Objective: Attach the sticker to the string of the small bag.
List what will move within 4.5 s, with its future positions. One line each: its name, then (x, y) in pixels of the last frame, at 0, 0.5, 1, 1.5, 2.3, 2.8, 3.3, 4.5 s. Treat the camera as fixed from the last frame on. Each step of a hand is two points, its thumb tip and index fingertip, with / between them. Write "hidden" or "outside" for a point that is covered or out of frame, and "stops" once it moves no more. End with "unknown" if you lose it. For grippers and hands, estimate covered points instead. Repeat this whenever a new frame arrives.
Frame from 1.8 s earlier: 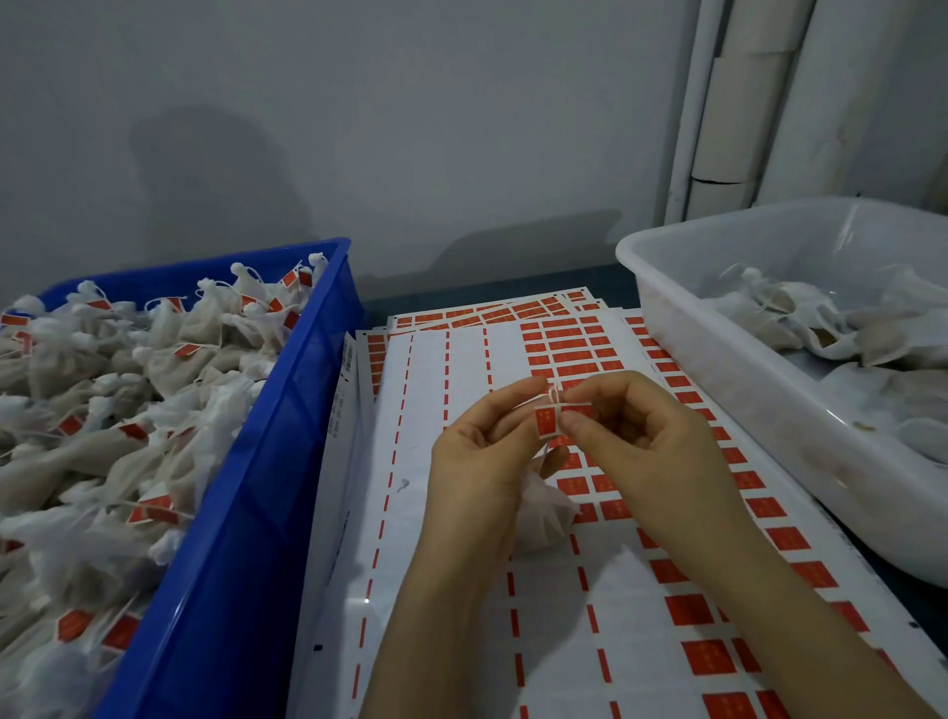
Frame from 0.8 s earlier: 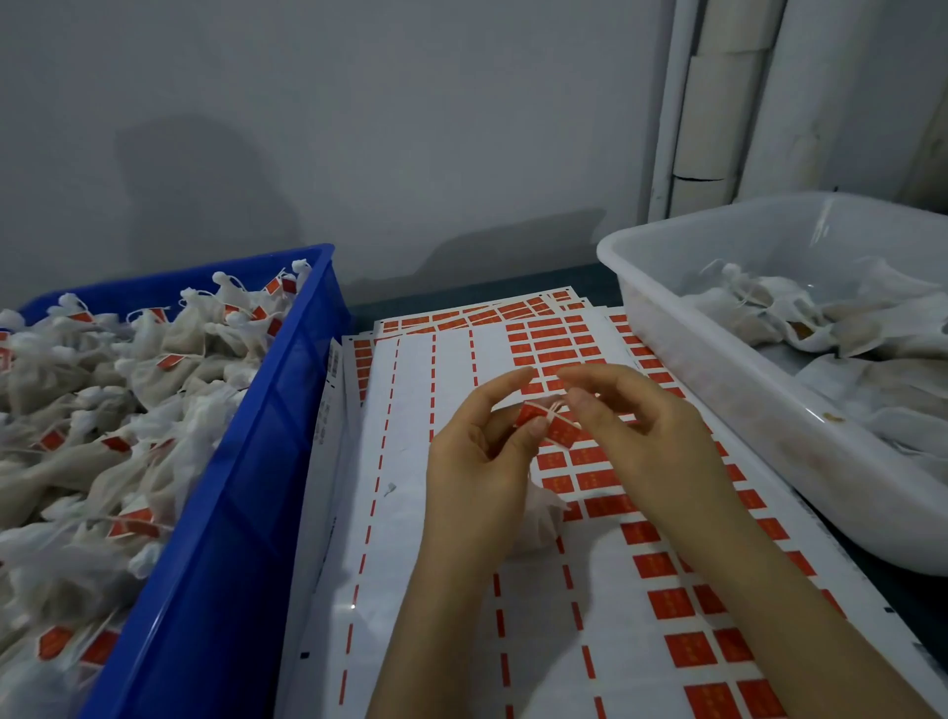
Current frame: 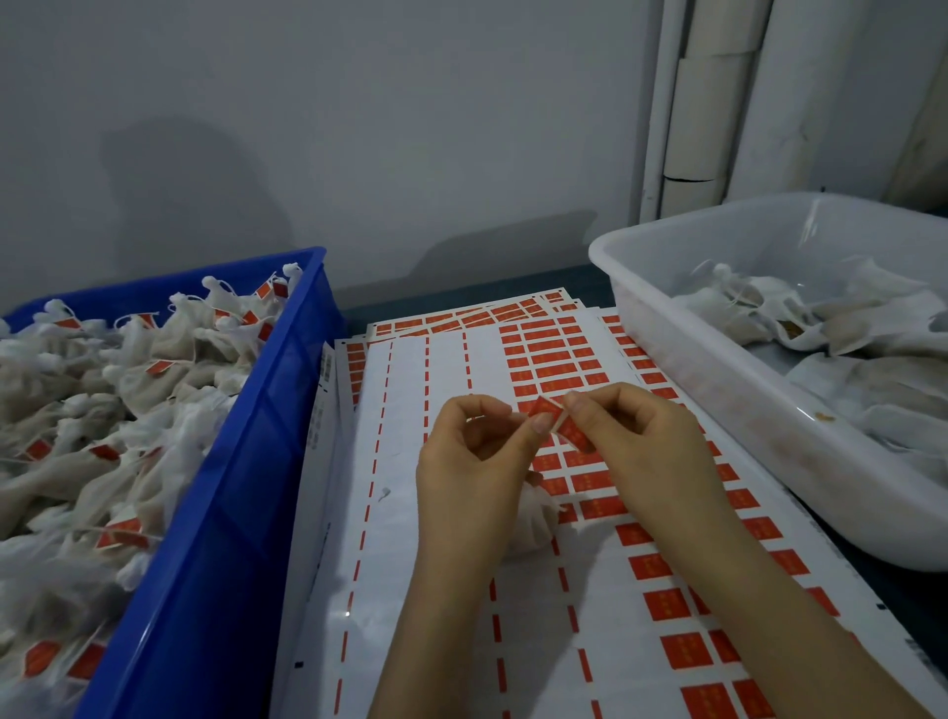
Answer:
small white drawstring bag: (533, 519) (524, 504) hidden hidden (532, 509) (537, 514) (538, 516) (510, 488)
red sticker label: (557, 421) (557, 419) (568, 397) (562, 397) (540, 393) (546, 395) (543, 403) (448, 408)
left hand: (546, 415)/(517, 408) (530, 397)/(513, 402) (579, 420)/(568, 389) (564, 427)/(554, 386) (527, 401)/(527, 391) (530, 400)/(539, 398) (526, 402)/(539, 405) (433, 406)/(435, 404)
right hand: (565, 393)/(572, 408) (569, 390)/(563, 411) (584, 383)/(583, 395) (580, 395)/(575, 403) (551, 397)/(550, 379) (563, 406)/(560, 394) (553, 402)/(555, 401) (504, 449)/(504, 457)

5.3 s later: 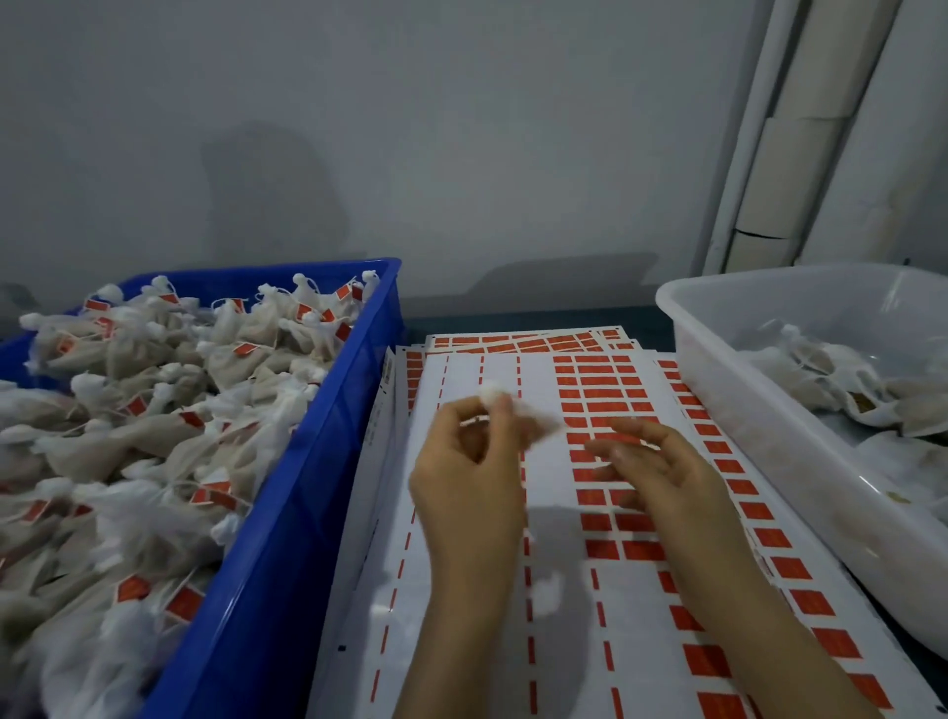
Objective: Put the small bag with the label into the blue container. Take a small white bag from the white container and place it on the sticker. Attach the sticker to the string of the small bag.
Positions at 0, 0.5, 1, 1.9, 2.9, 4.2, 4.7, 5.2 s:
small white drawstring bag: hidden hidden hidden hidden (557, 435) (553, 494) (543, 500) (546, 511)

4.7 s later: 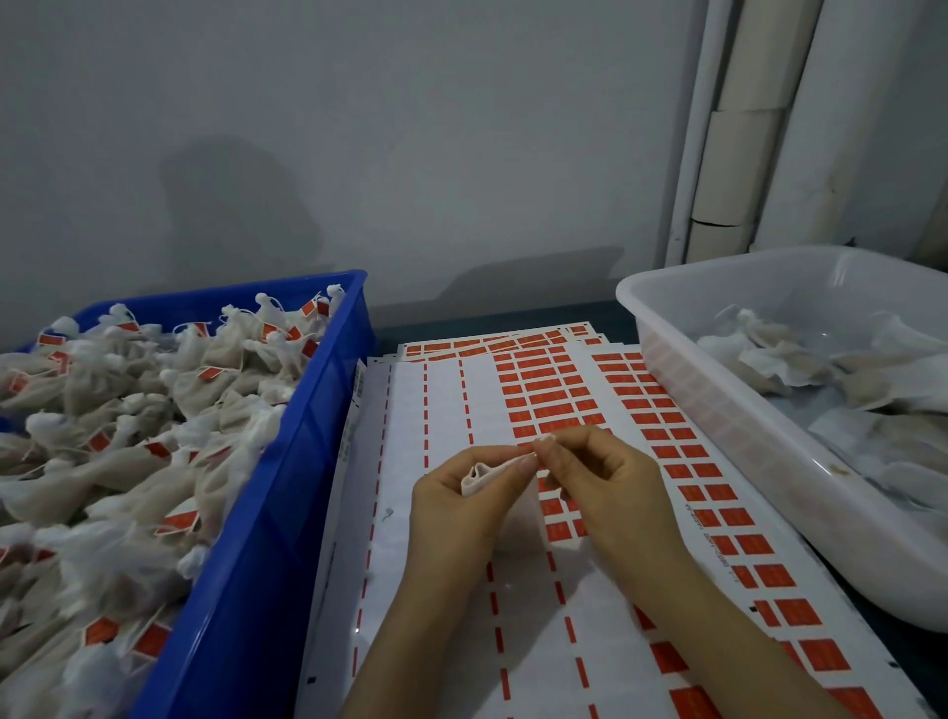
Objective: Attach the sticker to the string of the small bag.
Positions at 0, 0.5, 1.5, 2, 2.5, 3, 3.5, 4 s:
small white drawstring bag: (512, 501) (517, 512) (512, 494) (487, 484) (500, 490) (500, 488) (503, 485) (522, 507)
left hand: (526, 451)/(525, 451) (527, 458)/(528, 466) (490, 446)/(527, 473) (490, 463)/(482, 466) (496, 465)/(482, 448) (490, 461)/(494, 485) (509, 449)/(523, 443) (499, 449)/(518, 473)
right hand: (546, 446)/(536, 442) (598, 406)/(578, 418) (511, 482)/(512, 478) (502, 499)/(500, 500) (498, 507)/(498, 502) (516, 514)/(524, 502) (505, 499)/(505, 492) (532, 464)/(522, 454)

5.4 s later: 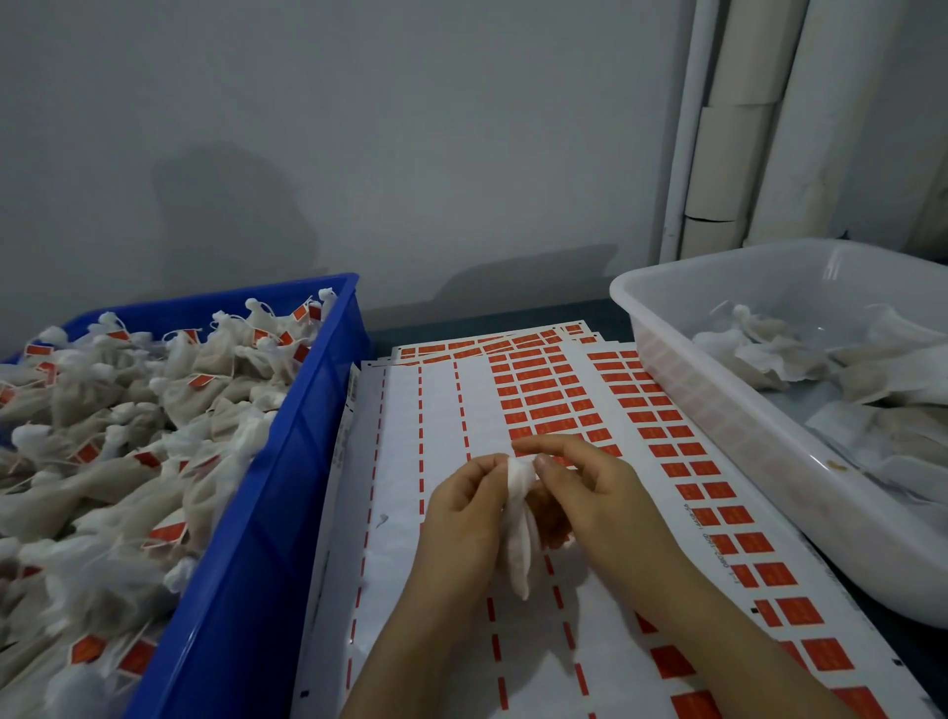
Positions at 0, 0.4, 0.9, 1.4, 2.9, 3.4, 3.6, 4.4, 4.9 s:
small white drawstring bag: (518, 531) (514, 548) (505, 560) (521, 548) (507, 556) (509, 582) stops
left hand: (501, 455)/(516, 459) (496, 451)/(512, 454) (514, 451)/(528, 452) (504, 439)/(529, 443) (484, 452)/(495, 470) (493, 475)/(500, 489) (493, 475)/(497, 488) stops
right hand: (531, 447)/(521, 446) (525, 450)/(521, 456) (524, 464)/(516, 508) (531, 466)/(537, 501) (519, 553)/(532, 475) (530, 546)/(534, 513) (535, 538)/(534, 513) (535, 538)/(533, 499) (527, 558)/(531, 518)

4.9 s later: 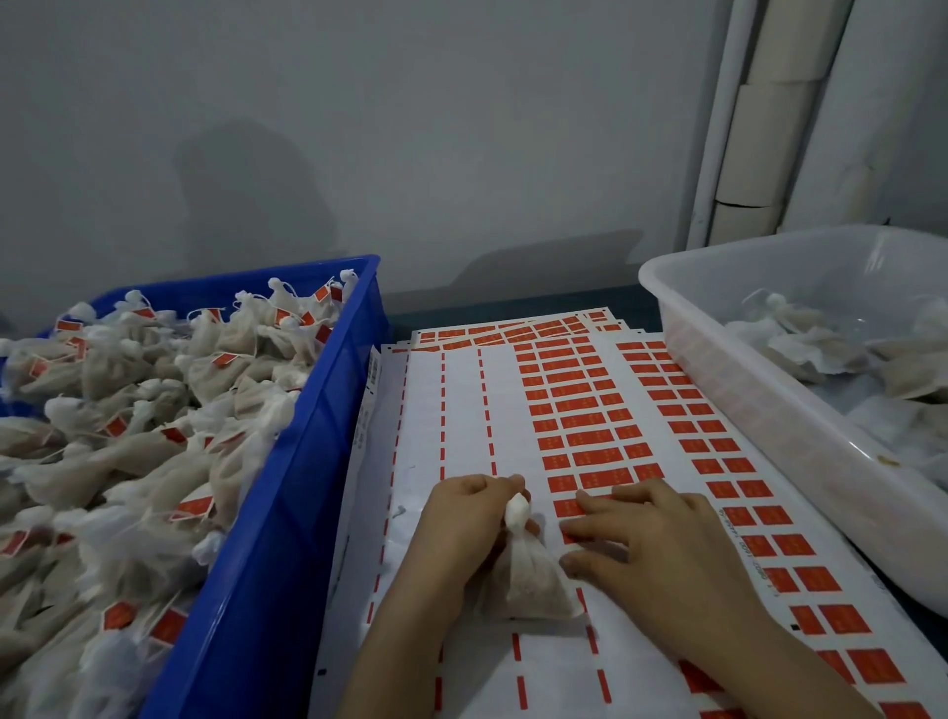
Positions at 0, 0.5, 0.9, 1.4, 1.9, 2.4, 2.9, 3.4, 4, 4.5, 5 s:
small white drawstring bag: (527, 571) (528, 573) (529, 577) (549, 556) (552, 523) (578, 567) (582, 578) (586, 582) (593, 590) (595, 580) (568, 553)
red sticker label: hidden hidden (585, 538) (609, 517) (620, 461) (626, 456) (578, 477) (567, 491) (584, 485) (588, 471) (571, 461)
left hand: (516, 468)/(516, 479) (516, 466)/(518, 477) (521, 467)/(523, 479) (542, 446)/(554, 463) (543, 451)/(562, 444) (572, 461)/(588, 460) (571, 457)/(593, 454) (572, 454)/(587, 455) (586, 473)/(613, 462) (610, 477)/(622, 456) (579, 464)/(583, 445)
right hand: (550, 545)/(553, 505) (545, 540)/(549, 513) (551, 525)/(553, 510) (579, 500)/(582, 489) (627, 453)/(622, 455) (639, 463)/(631, 436) (599, 482)/(599, 438) (589, 498)/(587, 443) (596, 482)/(600, 428) (611, 472)/(620, 419) (603, 470)/(604, 432)

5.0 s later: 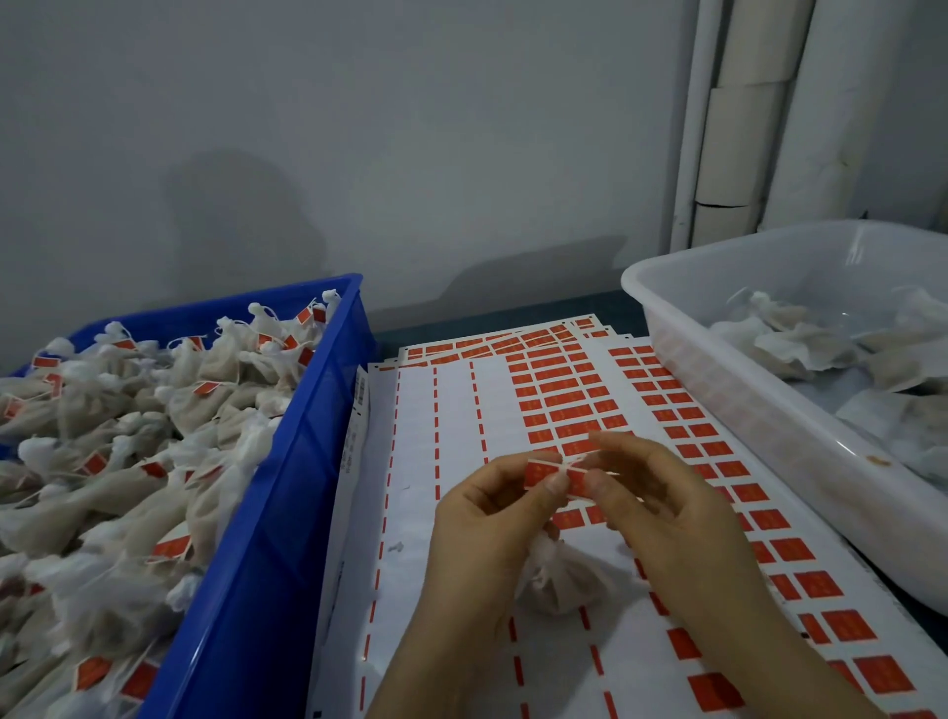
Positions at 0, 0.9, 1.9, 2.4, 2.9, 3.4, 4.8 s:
left hand: (567, 480)/(571, 459) (586, 485)/(533, 441) (580, 492)/(587, 462) (563, 477)/(571, 461) (567, 479)/(573, 467) (569, 480)/(575, 474) (561, 462)/(567, 460)
right hand: (591, 486)/(590, 446) (590, 496)/(585, 481) (583, 495)/(583, 466) (583, 497)/(588, 465) (587, 501)/(588, 474) (591, 498)/(581, 481) (584, 489)/(575, 469)

